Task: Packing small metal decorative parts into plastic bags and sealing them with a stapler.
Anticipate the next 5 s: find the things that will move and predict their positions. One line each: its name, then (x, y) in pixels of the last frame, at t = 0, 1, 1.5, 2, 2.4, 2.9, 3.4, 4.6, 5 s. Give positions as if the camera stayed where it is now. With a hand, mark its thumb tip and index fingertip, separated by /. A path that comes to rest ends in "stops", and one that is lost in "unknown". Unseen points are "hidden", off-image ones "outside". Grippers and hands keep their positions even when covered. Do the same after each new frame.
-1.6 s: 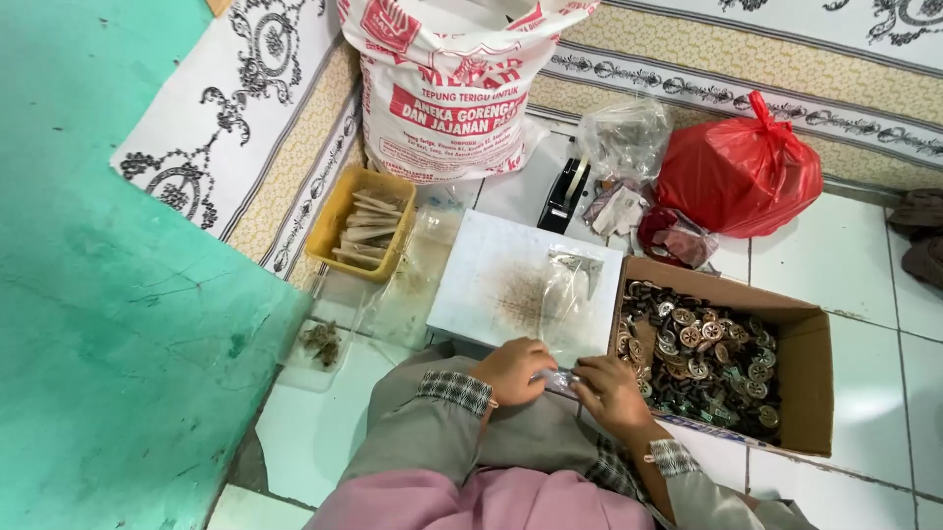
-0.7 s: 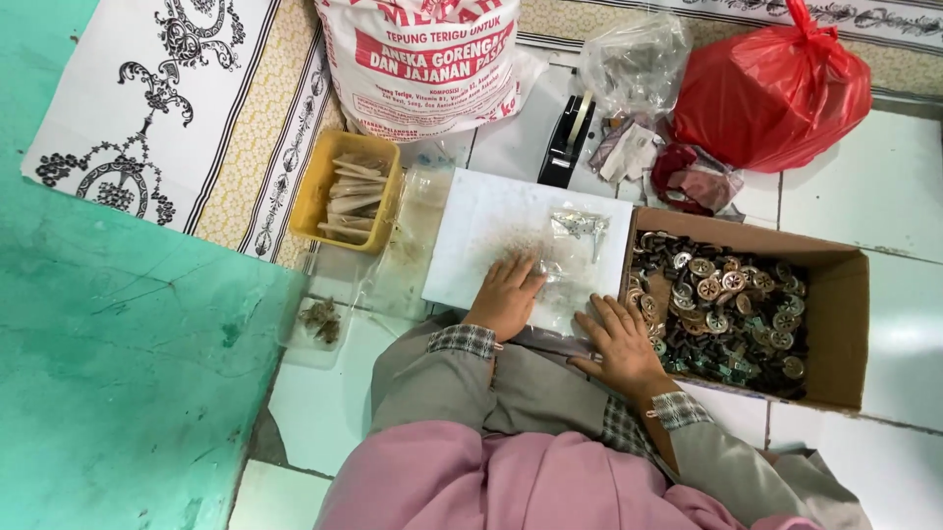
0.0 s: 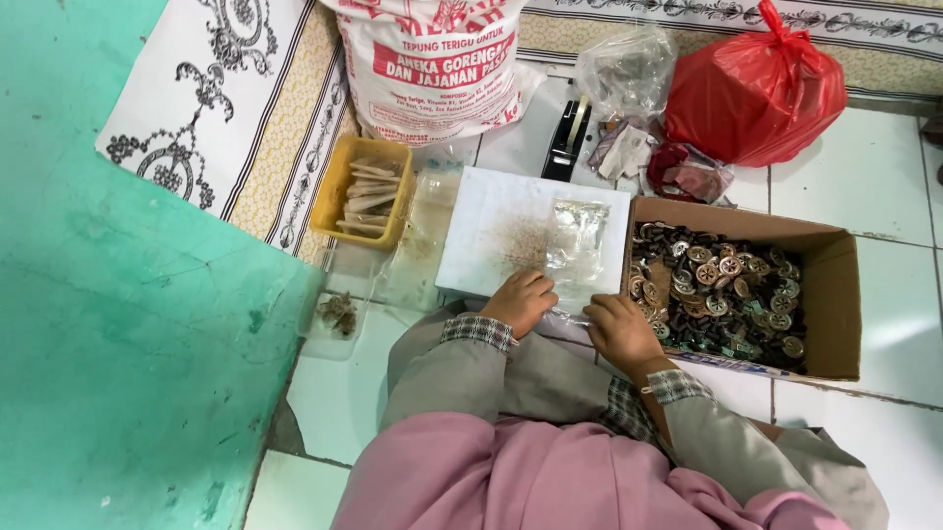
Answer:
small clear plastic bag of metal parts: (576, 258) (569, 257) (570, 260) (572, 261) (569, 253) (565, 256) (568, 264) (567, 275) (564, 272)
left hand: (547, 299)/(550, 300) (552, 304)/(547, 305) (551, 302)/(548, 304) (553, 304)/(550, 310) (545, 286)/(541, 290) (545, 281)/(540, 281) (549, 317)/(549, 303) stops
right hand: (589, 323)/(585, 310) (559, 322)/(562, 300) (576, 317)/(583, 302) (596, 328)/(590, 322) (592, 302)/(593, 294) (586, 298)/(589, 291) (585, 305)/(600, 295) (584, 321)/(586, 313) (578, 333)/(581, 315)

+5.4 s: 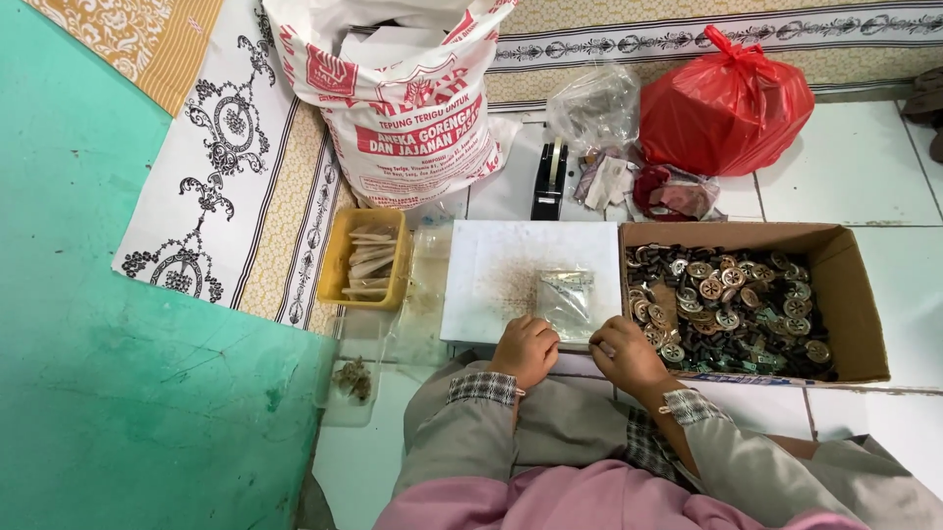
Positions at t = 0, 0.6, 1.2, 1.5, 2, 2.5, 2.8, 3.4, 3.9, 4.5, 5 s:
small clear plastic bag of metal parts: (564, 305) (582, 323) (569, 327) (564, 322) (565, 314) (560, 312) (568, 307) (574, 311) (570, 309) (566, 307) (579, 318)
left hand: (557, 342)/(554, 341) (570, 291)/(568, 294) (565, 368)/(564, 368) (567, 368)/(562, 366) (558, 344)/(557, 345) (530, 311)/(527, 312) (555, 340)/(548, 342) (563, 350)/(561, 350) (557, 345)/(555, 344) (556, 344)/(555, 345) (564, 355)/(566, 353)
right hand: (595, 347)/(593, 344) (614, 295)/(607, 288) (618, 337)/(613, 333) (588, 342)/(580, 336) (595, 339)/(586, 312) (592, 310)/(590, 308) (609, 336)/(622, 332) (634, 379)/(627, 365) (625, 377)/(619, 361) (628, 378)/(605, 358) (622, 421)/(629, 416)

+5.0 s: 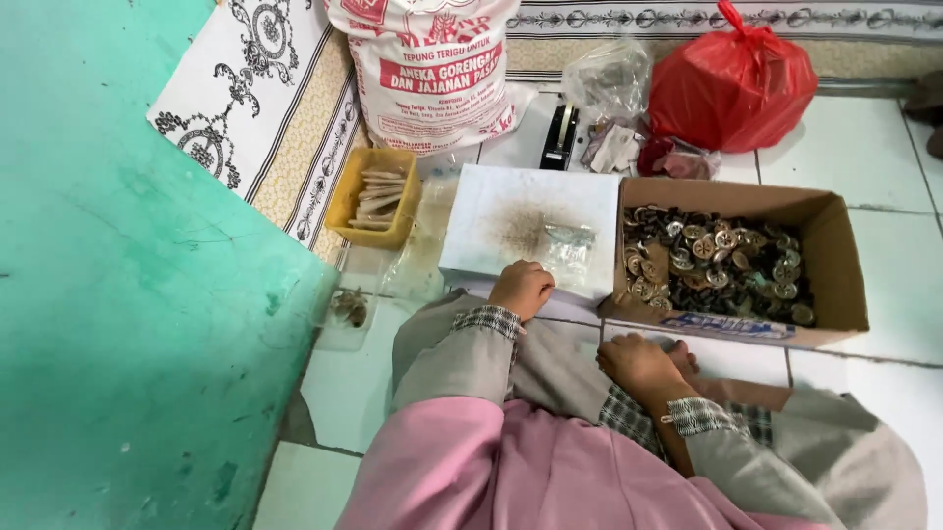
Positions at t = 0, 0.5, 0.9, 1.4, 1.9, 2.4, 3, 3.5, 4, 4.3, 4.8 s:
small clear plastic bag of metal parts: (566, 253) (563, 258) (566, 253) (561, 245) (564, 250) (565, 250) (583, 253) (577, 262) (580, 255) (586, 256) (586, 263)
left hand: (549, 287)/(551, 286) (556, 294)/(558, 291) (548, 289)/(550, 276) (563, 270)/(562, 254) (561, 246)/(569, 233) (558, 286)/(558, 278) (563, 288)/(566, 267) (566, 317)/(575, 294) (570, 292)/(573, 287) (572, 274)/(577, 266) (580, 294)/(584, 283)
right hand: (600, 359)/(607, 356) (578, 400)/(585, 401) (587, 285)/(589, 273) (579, 297)/(578, 283) (572, 299)/(575, 282) (578, 306)/(585, 295) (593, 284)/(595, 287) (602, 285)/(607, 274) (596, 294)/(598, 300) (600, 301)/(598, 292) (604, 304)/(600, 292)

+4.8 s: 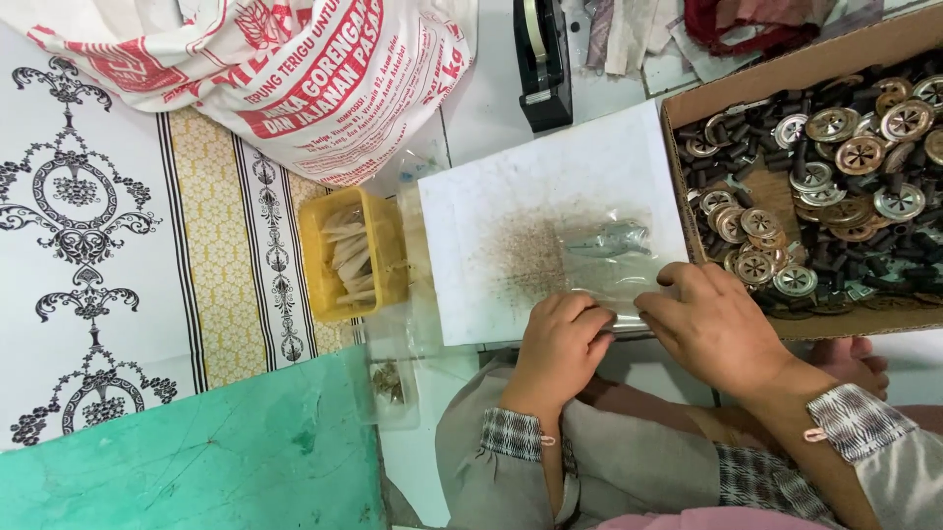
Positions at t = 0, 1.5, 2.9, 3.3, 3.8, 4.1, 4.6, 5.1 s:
small clear plastic bag of metal parts: (609, 268) (617, 279) (627, 249) (601, 230) (598, 227) (609, 226) (628, 226) (648, 226)
left hand: (609, 335)/(610, 320) (594, 296)/(592, 279) (639, 320)/(621, 242) (633, 323)/(612, 241) (639, 323)/(613, 241) (643, 318)/(620, 240) (644, 308)/(628, 240) (643, 290)/(623, 222)
right hand: (656, 320)/(644, 301) (648, 300)/(644, 283) (581, 108)/(580, 100) (550, 43)/(571, 42) (552, 41)/(558, 5) (546, 72)/(550, 53) (566, 86)/(573, 55) (596, 61)/(611, 31)

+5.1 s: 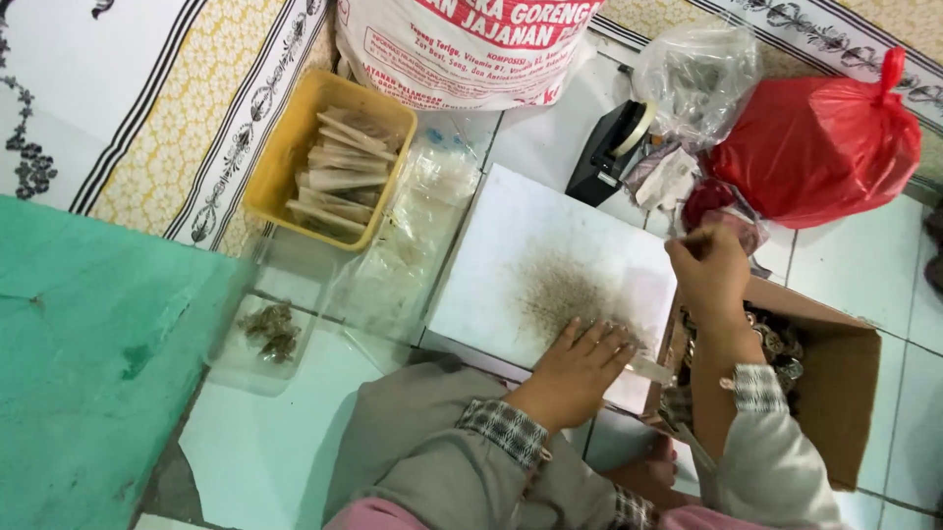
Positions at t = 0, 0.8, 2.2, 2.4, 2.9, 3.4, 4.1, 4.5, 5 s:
small clear plastic bag of metal parts: (641, 361) (633, 375) (632, 370) (632, 375) (626, 369) (633, 368) (629, 383) (619, 349) (470, 205)
left hand: (598, 397)/(626, 347) (605, 397)/(627, 341) (605, 372)/(629, 346) (608, 368)/(627, 341) (603, 370)/(621, 335) (602, 368)/(622, 336) (626, 377)/(619, 362) (621, 340)/(620, 324) (450, 218)/(437, 191)
right hand: (675, 247)/(691, 242) (645, 361)/(658, 360) (628, 370)/(653, 372) (628, 375)/(656, 370) (609, 383)/(634, 348) (613, 386)/(630, 356) (644, 371)/(642, 366) (649, 343)/(647, 334) (523, 200)/(528, 190)

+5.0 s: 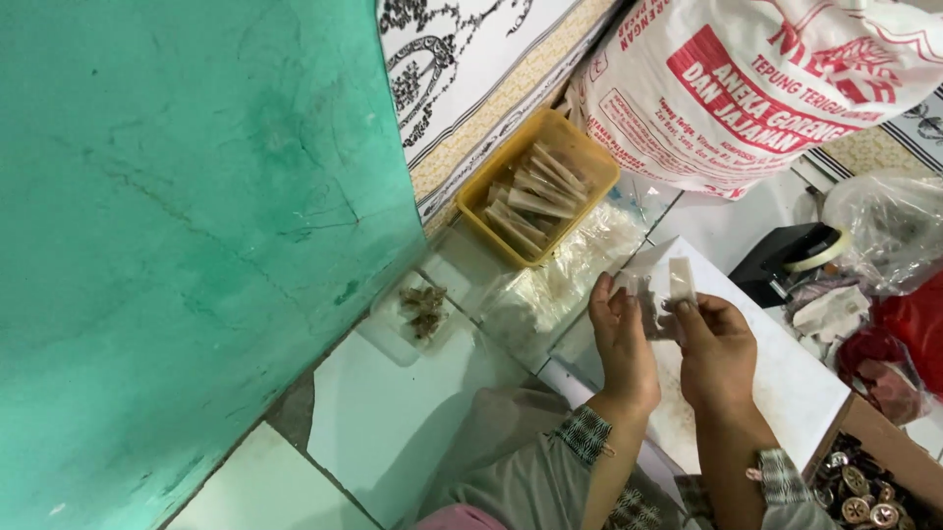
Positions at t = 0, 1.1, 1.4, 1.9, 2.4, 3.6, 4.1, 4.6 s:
small clear plastic bag of metal parts: (659, 297) (604, 153) (602, 165) (586, 158) (569, 180) stops
dark red cloth rag: (881, 372) (881, 372) (881, 372) (881, 372) (881, 372) (881, 372) (881, 372) outside
left hand: (630, 302)/(611, 277) (542, 258)/(516, 246) (538, 256)/(517, 250) (543, 258)/(522, 249) (600, 282)/(576, 256) (589, 453)/(600, 432) outside (751, 512)/(759, 503)
right hand: (688, 308)/(691, 300) (545, 258)/(555, 244) (594, 196)/(597, 174) (578, 204)/(589, 164) (628, 474)/(635, 438) outside/(591, 529) outside (855, 431)/(852, 411)

